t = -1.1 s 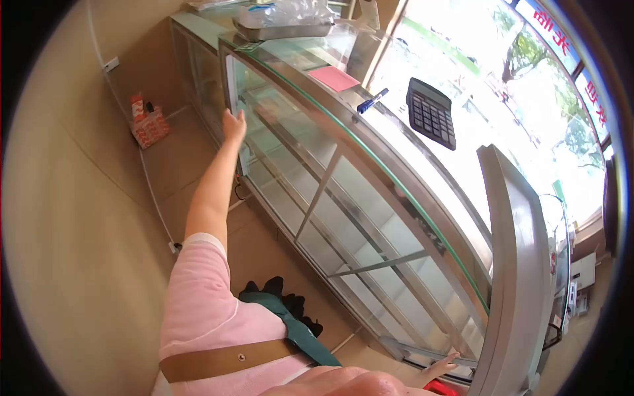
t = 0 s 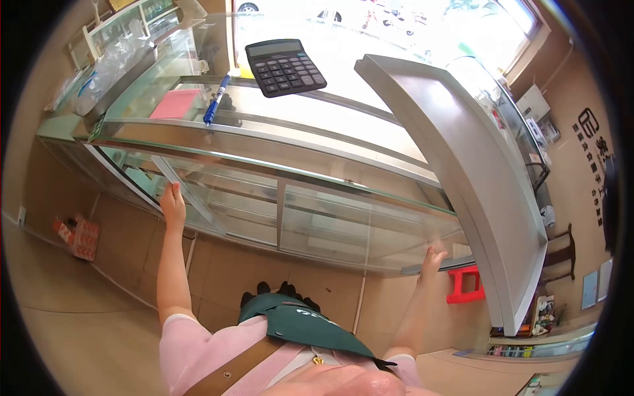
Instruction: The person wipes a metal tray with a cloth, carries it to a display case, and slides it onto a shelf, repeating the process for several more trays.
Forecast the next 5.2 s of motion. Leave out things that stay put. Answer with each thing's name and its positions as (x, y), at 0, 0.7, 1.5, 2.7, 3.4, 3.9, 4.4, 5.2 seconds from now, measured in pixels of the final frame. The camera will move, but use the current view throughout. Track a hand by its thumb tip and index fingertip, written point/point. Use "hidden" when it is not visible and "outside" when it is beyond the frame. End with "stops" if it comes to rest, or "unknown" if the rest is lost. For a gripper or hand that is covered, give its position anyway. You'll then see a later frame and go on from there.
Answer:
sliding glass door with metal frame: (236, 203) (281, 213) (318, 225) stops
rectangular metal tray: (471, 163) (471, 163) (485, 183) (586, 234) (522, 365) (368, 342) (296, 315) (234, 325)
left hand: (175, 183)/(176, 185) (223, 202)/(222, 207) (300, 313)/(299, 313) (281, 324)/(279, 323) (322, 324)/(319, 322) (328, 346)/(322, 349) (306, 348)/(302, 336) (218, 353)/(215, 348)
right hand: (431, 246)/(443, 250) (506, 291)/(499, 285) (536, 272)/(534, 281) unknown

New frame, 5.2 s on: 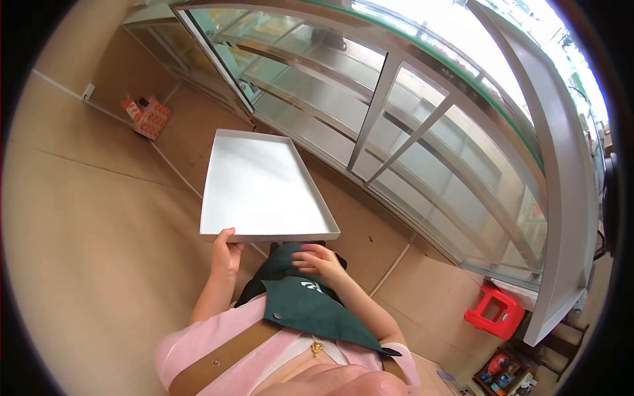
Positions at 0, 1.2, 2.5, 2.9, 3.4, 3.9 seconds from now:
rectangular metal tray: (263, 186) (327, 121) (358, 145) stops
rectangular metal tray: (560, 163) (560, 163) (560, 163) (572, 190) (592, 200) hidden
left hand: (232, 230)/(232, 225) (270, 130)/(274, 129) (325, 170)/(319, 171) (313, 200)/(309, 200) (332, 216)/(331, 216) (339, 223)/(335, 221)
right hand: (307, 254)/(303, 248) (316, 278)/(321, 280) (397, 290)/(399, 287) (569, 323)/(566, 297) (561, 328)/(565, 315) unknown

